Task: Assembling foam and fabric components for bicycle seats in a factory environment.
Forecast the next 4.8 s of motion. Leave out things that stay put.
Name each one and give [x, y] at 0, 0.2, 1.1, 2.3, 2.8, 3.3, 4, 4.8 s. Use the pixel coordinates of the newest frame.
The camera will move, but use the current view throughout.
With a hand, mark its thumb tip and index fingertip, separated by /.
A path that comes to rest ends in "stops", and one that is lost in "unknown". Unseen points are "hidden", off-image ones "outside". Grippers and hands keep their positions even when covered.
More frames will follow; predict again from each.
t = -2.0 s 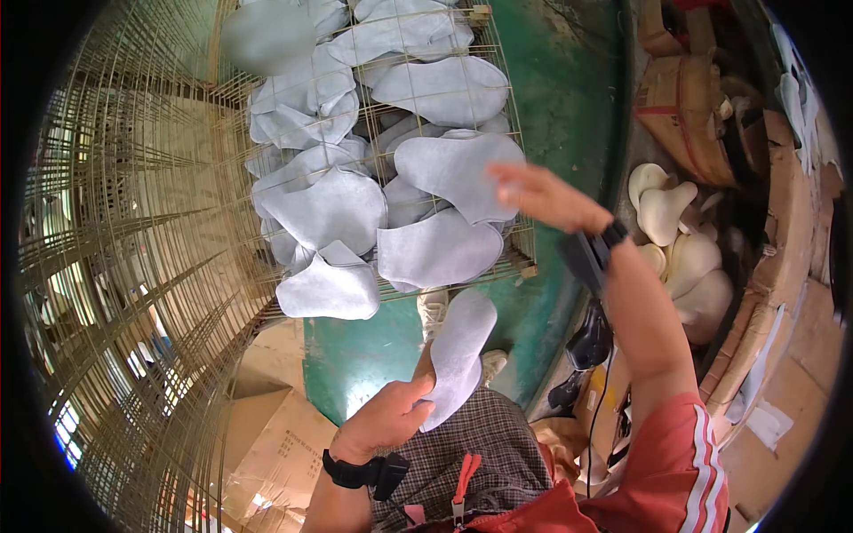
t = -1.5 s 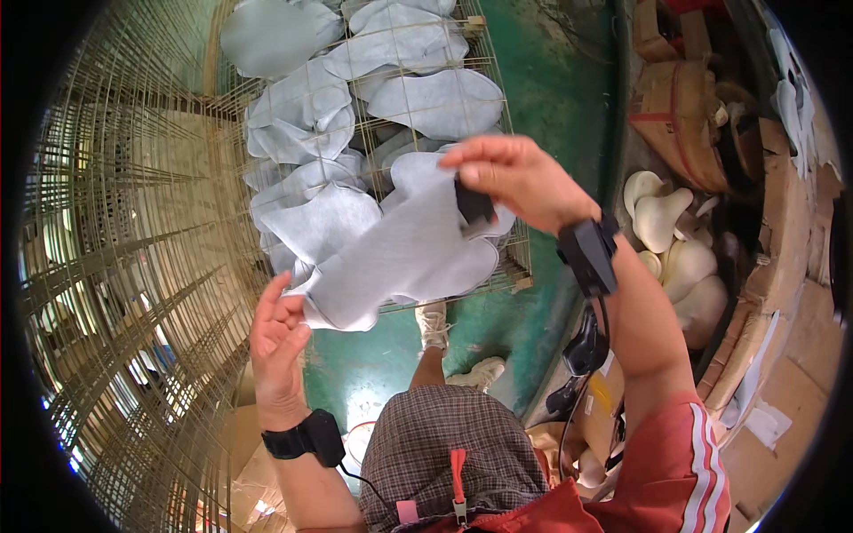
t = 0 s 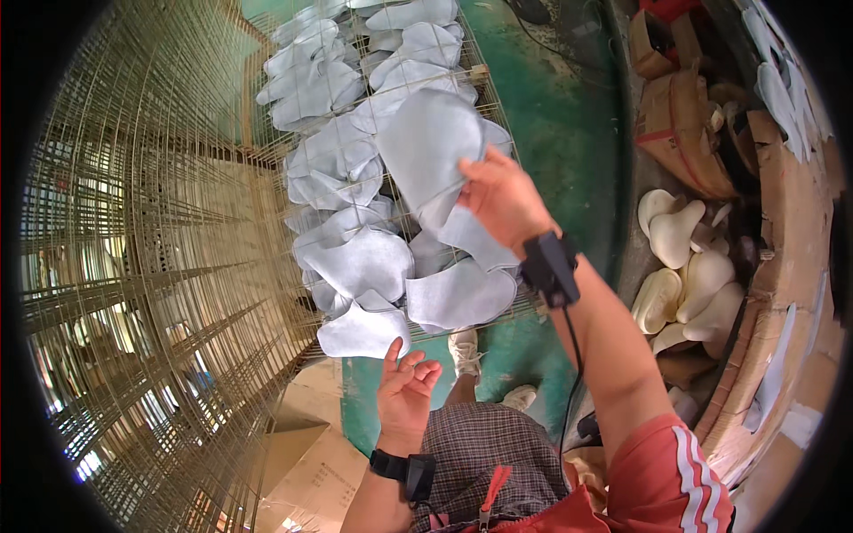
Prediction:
grey fabric seat cover: [433, 153] [452, 146] hidden [477, 164] stops
grey fabric seat cover: hidden hidden [745, 320] [483, 358] [396, 384] [388, 315] [306, 147] [306, 147]
grey fabric seat cover: hidden hidden outside [743, 436] [336, 188] [329, 209] stops
left hand: [411, 371]/[402, 341] [408, 372]/[400, 343] [705, 437]/[706, 423] [550, 459]/[545, 421] [383, 415]/[379, 393] [377, 358]/[376, 339] [363, 382]/[373, 369] [674, 474]/[677, 463]
right hand: [467, 161]/[453, 144] [512, 159]/[501, 148] [758, 408]/[762, 403] [753, 452]/[766, 422] [352, 181]/[356, 161] [420, 300]/[414, 306] [359, 135]/[377, 109] [712, 501]/[715, 494]

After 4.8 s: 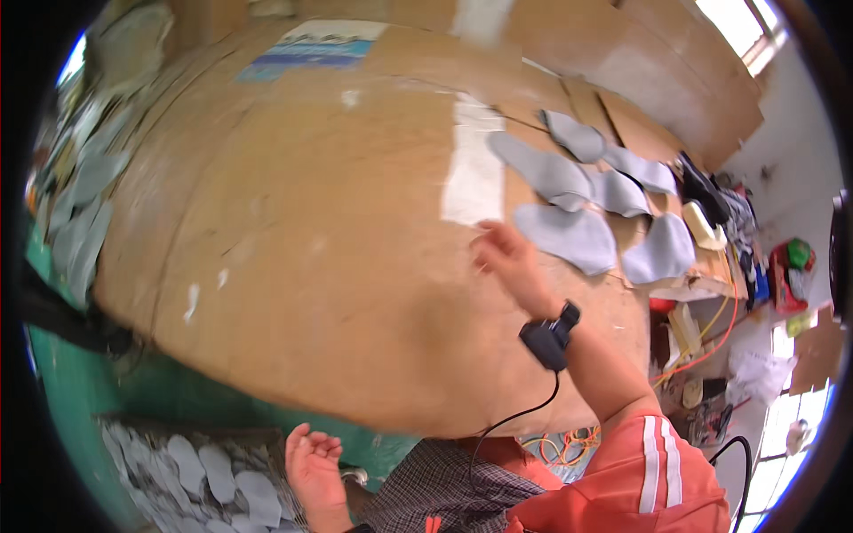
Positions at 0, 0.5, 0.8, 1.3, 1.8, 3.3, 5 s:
grey fabric seat cover: [544, 171] [519, 164] [465, 258] [338, 452] [313, 520] [184, 449] [184, 449]
grey fabric seat cover: [569, 236] [569, 236] [569, 236] [547, 206] [137, 461] hidden hidden
grey fabric seat cover: [660, 251] [660, 251] [660, 251] [660, 251] hidden hidden [636, 250]
left hand: [303, 442]/[303, 428] [542, 246]/[550, 247] [520, 257]/[497, 247] [319, 528]/[308, 506] outside outside/[258, 532] [631, 305]/[622, 302]
right hand: [484, 247]/[480, 234] [566, 171]/[565, 163] [594, 230]/[603, 218] [574, 194]/[573, 181] [131, 466]/[125, 452] [123, 431]/[116, 410] [669, 255]/[669, 255]

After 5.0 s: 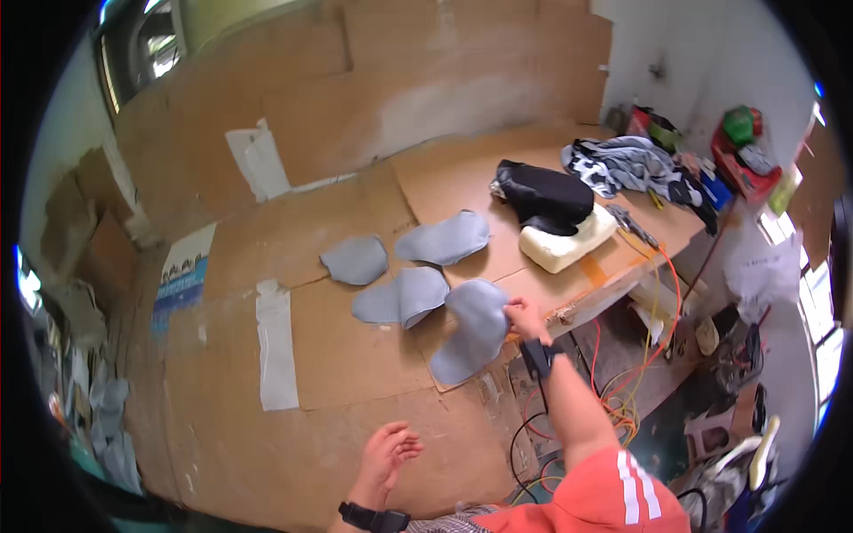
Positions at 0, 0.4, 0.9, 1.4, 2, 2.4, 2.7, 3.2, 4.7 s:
grey fabric seat cover: [473, 329] [369, 377] [319, 443] [326, 439] [293, 496] [303, 498] [302, 507] [289, 528] outside
grey fabric seat cover: [403, 297] [403, 297] [428, 279] [450, 282] [454, 275] [454, 275] [460, 260] [429, 264] hidden
grey fabric seat cover: [446, 237] [446, 237] [446, 237] [446, 237] [449, 237] [448, 245] [449, 231] [422, 198] hidden
left hand: [398, 435]/[403, 428] [372, 403]/[375, 396] [326, 460]/[317, 452] [333, 458]/[324, 451] [305, 514]/[297, 505] [314, 511]/[308, 505] [311, 513]/[309, 509] outside/[302, 532] outside
right hand: [516, 312]/[522, 308] [431, 363]/[431, 354] [460, 272]/[463, 267] [493, 245]/[500, 253] [484, 234]/[495, 242] [449, 240]/[449, 222] [476, 224]/[475, 215] [419, 223]/[420, 220] unknown

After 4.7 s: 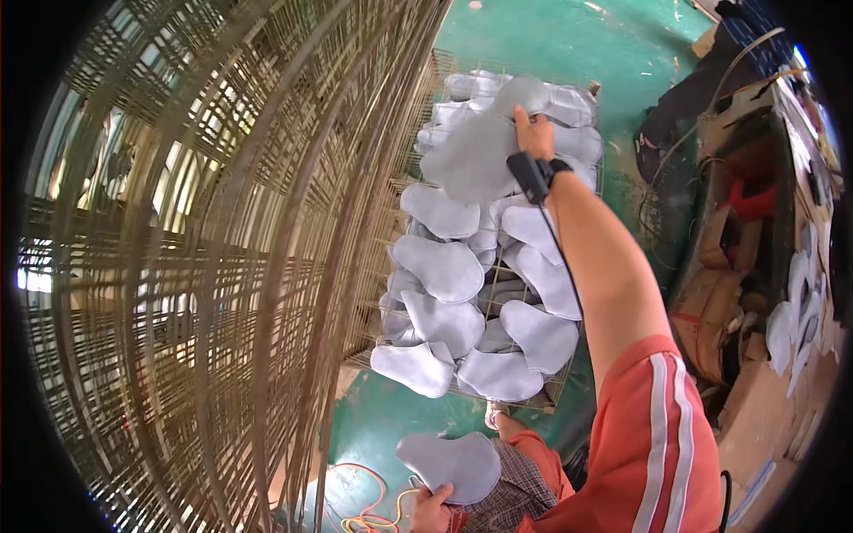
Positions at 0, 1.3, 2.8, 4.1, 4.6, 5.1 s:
grey fabric seat cover: [453, 464] [596, 126] hidden hidden hidden hidden
grey fabric seat cover: [473, 157] [461, 132] stops
grey fabric seat cover: [522, 97] [548, 179] stops
left hand: [444, 483]/[451, 487] [446, 450]/[438, 439] outside outside outside outside
right hand: [524, 108]/[530, 123] [636, 135]/[643, 128] outside outside [675, 504]/[681, 493] outside

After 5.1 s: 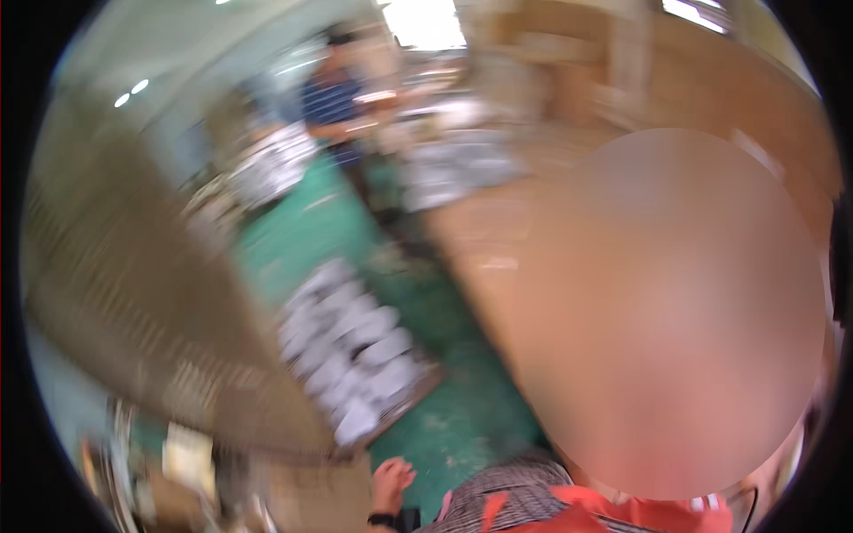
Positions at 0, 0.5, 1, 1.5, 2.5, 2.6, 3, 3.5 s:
grey fabric seat cover: [759, 327] [759, 327] [748, 283] [540, 389] [349, 388] [352, 380] [327, 318] [363, 251]
left hand: [399, 465]/[400, 462] [449, 438]/[447, 437] [480, 437]/[476, 433] [489, 363]/[518, 363] [308, 412]/[317, 407] [317, 409]/[327, 410] [332, 444]/[340, 442] [332, 442]/[341, 440]
right hand: [640, 338]/[635, 340] [732, 380]/[727, 385] [755, 293]/[756, 288] [582, 375]/[569, 372] [364, 361]/[358, 354] [355, 352]/[349, 347] [338, 302]/[333, 301] [364, 233]/[363, 230]

